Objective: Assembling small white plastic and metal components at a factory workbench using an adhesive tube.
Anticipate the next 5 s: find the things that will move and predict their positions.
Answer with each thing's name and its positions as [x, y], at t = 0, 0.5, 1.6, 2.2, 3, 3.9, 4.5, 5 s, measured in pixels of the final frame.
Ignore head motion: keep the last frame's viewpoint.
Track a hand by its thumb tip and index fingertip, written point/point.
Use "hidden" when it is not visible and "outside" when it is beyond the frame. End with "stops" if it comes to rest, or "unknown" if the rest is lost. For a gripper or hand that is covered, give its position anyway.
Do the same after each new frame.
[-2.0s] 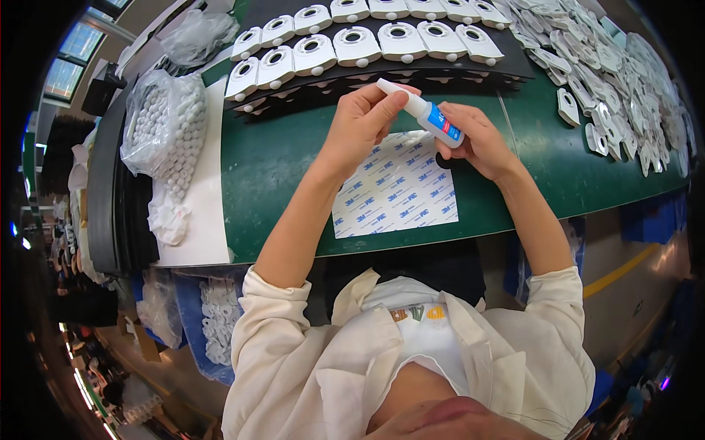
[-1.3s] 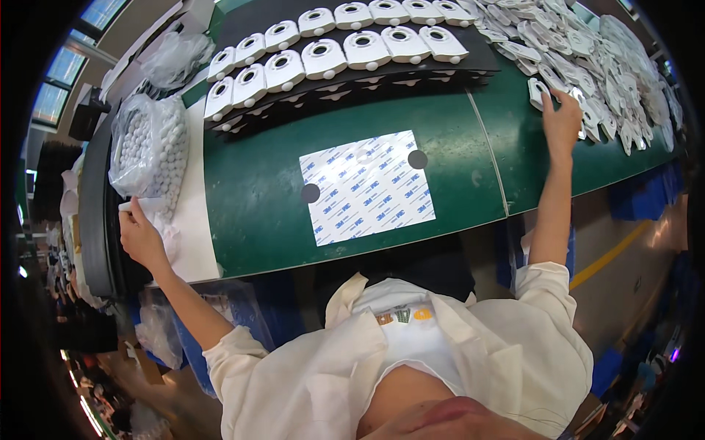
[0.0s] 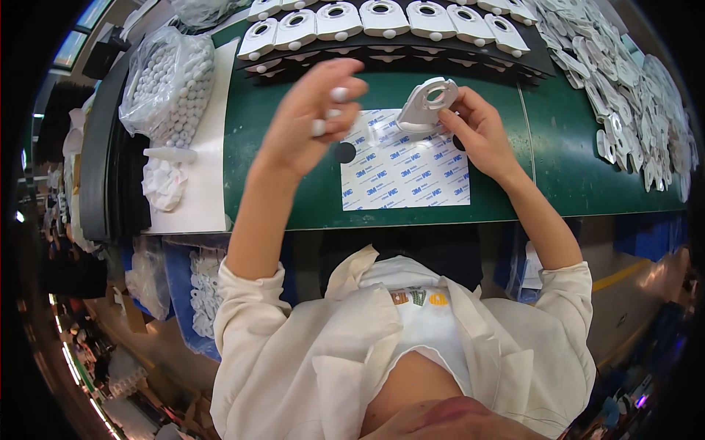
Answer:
white plastic plate with round hole: [426, 104] [421, 115] [471, 90] [464, 91] [549, 43] [537, 47] stops
small handful of white plastic balls: [332, 112] [363, 106] hidden hidden [376, 87] [383, 89] [386, 105] [387, 107]
white plastic ball: hidden hidden [418, 99] [420, 101] [558, 66] [547, 65] stops
left hand: [336, 83]/[349, 66] [377, 60]/[390, 74] [420, 103]/[420, 88] [419, 112]/[417, 86] [412, 97]/[387, 84] [409, 106]/[390, 84] [414, 120]/[395, 86] [413, 121]/[396, 86]
right hand: [444, 116]/[438, 104] [439, 123]/[437, 113] [470, 99]/[460, 79] [466, 97]/[454, 81] [564, 43]/[563, 31] [408, 116]/[392, 97] [415, 116]/[406, 109] [416, 119]/[407, 112]

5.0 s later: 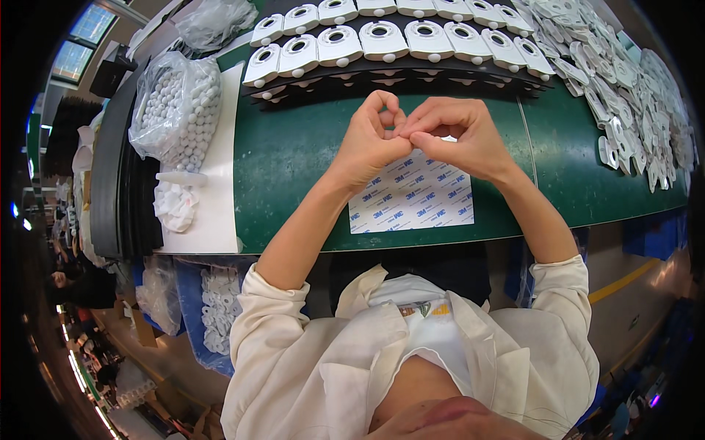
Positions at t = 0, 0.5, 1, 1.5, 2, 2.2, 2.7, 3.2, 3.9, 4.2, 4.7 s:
white plastic plate with round hole: [298, 55] [298, 55] [298, 55] [298, 55] [298, 55] [298, 55] [298, 55] [298, 55] [306, 49] [311, 36] outside
white plastic plate with round hole: [339, 45] [339, 45] [339, 45] [339, 45] [339, 45] [339, 45] [339, 45] [339, 45] [340, 45] [341, 31] outside
white plastic plate with round hole: [468, 43] [468, 43] [468, 43] [468, 43] [468, 43] [468, 43] [468, 43] [468, 43] [464, 41] [459, 30] outside
white plastic plate with round hole: [503, 51] [503, 51] [503, 51] [503, 51] [503, 51] [503, 51] [503, 51] [503, 51] [494, 45] [487, 33] outside
white plastic plate with round hole: [267, 30] [267, 30] [267, 30] [267, 30] [267, 30] [267, 30] [267, 30] [267, 30] [272, 21] [274, 11] outside
white plastic plate with round hole: [301, 19] [301, 19] [301, 19] [301, 19] [301, 19] [301, 19] [301, 19] [301, 19] [304, 13] [306, 3] outside
white plastic plate with round hole: [337, 11] [337, 11] [337, 11] [337, 11] [337, 11] [337, 11] [337, 11] [337, 11] [337, 11] outside outside
white plastic plate with round hole: [376, 5] [376, 5] [376, 5] [376, 5] [376, 5] [376, 5] [376, 5] [376, 5] [376, 5] outside outside
white plastic plate with round hole: [415, 5] [415, 5] [415, 5] [415, 5] [415, 5] [415, 5] [415, 5] [415, 5] [415, 5] outside outside
white plastic plate with round hole: [452, 9] [452, 9] [452, 9] [452, 9] [452, 9] [452, 9] [452, 9] [452, 9] [452, 9] outside outside
white plastic plate with round hole: [485, 13] [485, 13] [485, 13] [485, 13] [485, 13] [485, 13] [485, 13] [485, 13] [482, 7] outside outside
white plastic plate with round hole: [513, 21] [513, 21] [513, 21] [513, 21] [513, 21] [513, 21] [513, 21] [513, 21] [512, 14] [505, 6] outside
left hand: [415, 145]/[398, 111] [410, 143]/[396, 112] [416, 145]/[400, 111] [414, 136]/[398, 109] [412, 146]/[402, 112] [414, 143]/[405, 110] [164, 45]/[171, 48] [173, 72]/[167, 74] [328, 70]/[309, 15] [333, 51]/[317, 10] [333, 10]/outside
right hand: [417, 143]/[409, 137] [416, 136]/[405, 131] [413, 139]/[407, 135] [411, 127]/[403, 133] [411, 136]/[411, 138] [412, 131]/[412, 135] [445, 103]/[438, 113] [455, 92]/[451, 86] [478, 64]/[478, 14] [472, 50]/[471, 5] [450, 2]/outside

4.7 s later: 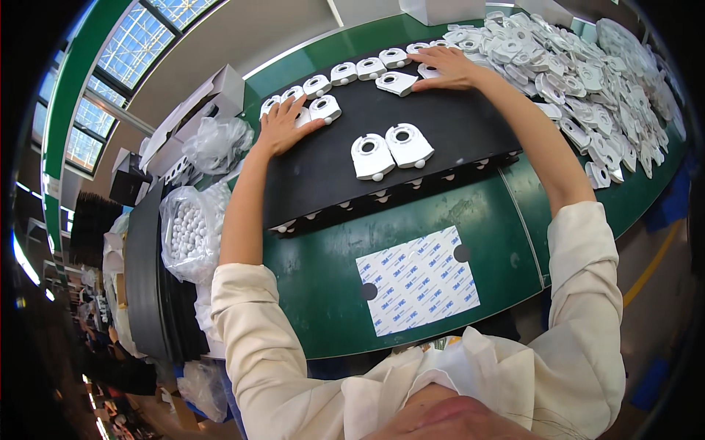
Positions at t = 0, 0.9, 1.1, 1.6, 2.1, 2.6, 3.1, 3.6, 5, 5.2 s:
white plastic plate with round hole: [503, 126] [503, 126] [503, 126] [503, 126] [503, 126] [470, 69] [467, 65] [464, 62] hidden hidden
white plastic plate with round hole: [372, 156] [372, 156] [376, 146] [355, 94] [358, 94] [355, 92] [352, 96] stops
white plastic plate with round hole: [409, 145] [409, 145] [405, 137] [380, 87] stops
white plastic plate with round hole: [395, 82] [411, 75] stops
left hand: [320, 124]/[302, 96] [368, 126]/[361, 100] [373, 168]/[378, 137] [355, 103]/[358, 92] [352, 78]/[346, 70] [353, 105]/[351, 95] [347, 117]/[346, 89] [305, 192]/[294, 162] [235, 303]/[218, 303] [236, 304]/[217, 305]
right hand: [418, 87]/[413, 54] [413, 145]/[409, 123] [424, 157]/[415, 141] [389, 100]/[386, 92] [390, 69]/[396, 57] [442, 47]/[448, 46] [464, 61]/[469, 52] [524, 72]/[520, 62] [555, 124]/[564, 113] [566, 120]/[569, 119]

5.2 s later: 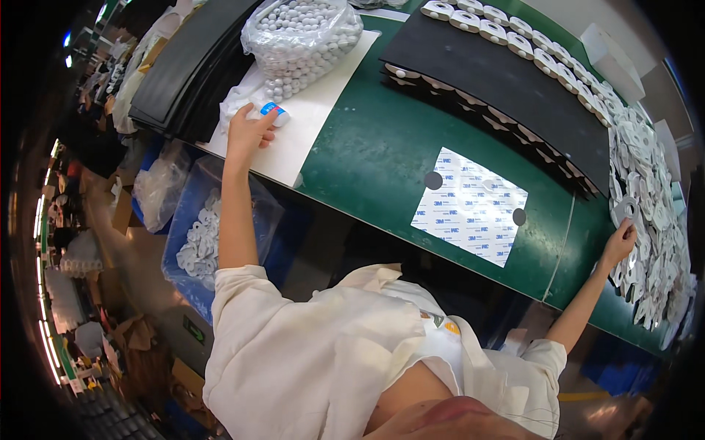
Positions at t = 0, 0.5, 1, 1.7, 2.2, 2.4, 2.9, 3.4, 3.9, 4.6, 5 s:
glue bottle with blue label: [270, 112] [275, 96] [282, 94] stops
white plastic plate with round hole: [626, 213] [626, 209] [632, 215] [630, 212] [535, 166] [515, 174] [510, 181] [504, 185] [556, 169] [551, 167] [538, 174]
handful of white plastic balls: hidden hidden hidden hidden [468, 94] [492, 134] [481, 144] [481, 143] [491, 140] [492, 143] [495, 158]
white plastic ball: hidden hidden hidden hidden [510, 84] [524, 120] [516, 134] [519, 132] [527, 153] [528, 160] [519, 181]
left hand: [277, 112]/[251, 104] [285, 106]/[270, 94] [268, 14]/[261, 10] outside [486, 62]/[501, 75] [512, 107]/[522, 122] [503, 128]/[513, 124] [503, 125]/[509, 126] [514, 158]/[515, 145] [516, 170]/[513, 156] [512, 194]/[503, 174]
right hand: [626, 218]/[627, 221] [624, 216]/[624, 219] [628, 219]/[630, 220] [631, 223]/[632, 229] [537, 180]/[539, 164] [517, 184]/[518, 169] [511, 188]/[513, 182] [508, 193]/[511, 185] [549, 175]/[543, 160] [543, 173]/[538, 160] [532, 181]/[526, 167]

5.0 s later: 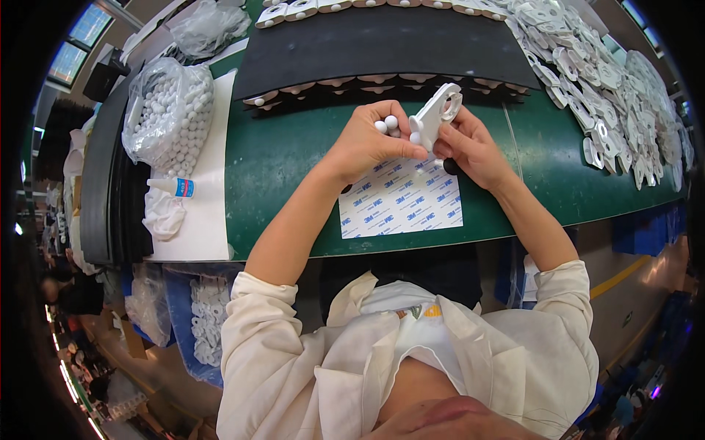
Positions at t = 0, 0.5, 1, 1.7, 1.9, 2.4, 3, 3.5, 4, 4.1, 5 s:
white plastic plate with round hole: [435, 115] [350, 20] [273, 39] [267, 41] stops
white plastic plate with round hole: hidden hidden hidden [548, 76] [545, 90] [540, 158] [414, 140] [409, 151] [459, 113] [460, 113] [424, 83]
handful of white plastic balls: [388, 125] [384, 118] [378, 119] [368, 120] [366, 119] [367, 118] [365, 117] [371, 126] [382, 116] [383, 117] [372, 112]
white plastic ball: [416, 137] [323, 78] [268, 51] [262, 53] stops
white plastic ball: hidden hidden hidden hidden [384, 94] [393, 93] [394, 94] [398, 96] [415, 116] [417, 119] [341, 62]
left hand: [426, 150]/[406, 136] [391, 90]/[392, 108] [378, 92]/[392, 97] [375, 85]/[387, 96] [378, 86]/[390, 88] [390, 93]/[395, 92] [391, 98]/[394, 86] [392, 96]/[402, 86] [415, 115]/[414, 114] [417, 120]/[413, 117] [394, 98]/[387, 117]
right hand: [444, 123]/[431, 112] [372, 29]/[374, 3] [284, 28]/[294, 27] [541, 78]/[545, 69] [546, 97]/[549, 95] [545, 162]/[550, 146] [428, 148]/[422, 138] [428, 152]/[425, 143] [459, 121]/[448, 109] [460, 121]/[448, 109] [429, 93]/[422, 82]

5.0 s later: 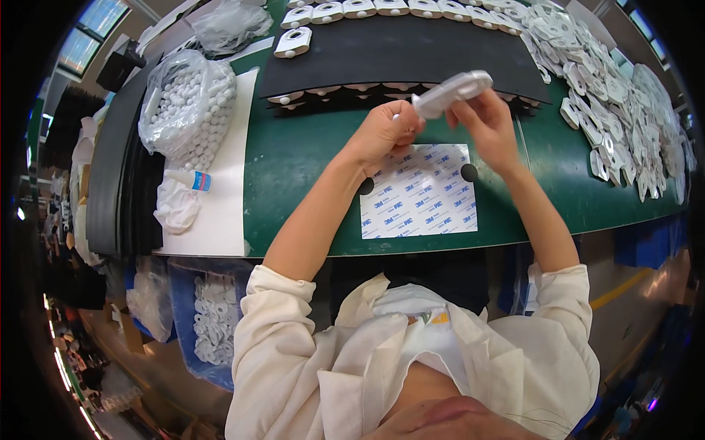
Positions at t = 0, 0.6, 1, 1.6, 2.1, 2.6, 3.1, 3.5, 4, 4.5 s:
white plastic plate with round hole: [452, 93] [331, 35] stops
white plastic ball: [368, 68] [332, 46] [332, 44] [330, 46] [330, 46] [330, 46] [330, 46] [330, 46] hidden hidden
left hand: [419, 106]/[410, 123] [380, 86]/[393, 93] [364, 66]/[370, 67] [267, 84]/[265, 98] [263, 86]/[265, 100] [257, 81]/[255, 90] [273, 18]/[264, 29] [284, 15]/[276, 22] outside outside
right hand: [453, 103]/[446, 92] [336, 29]/[344, 27] [347, 23]/[352, 20] unknown

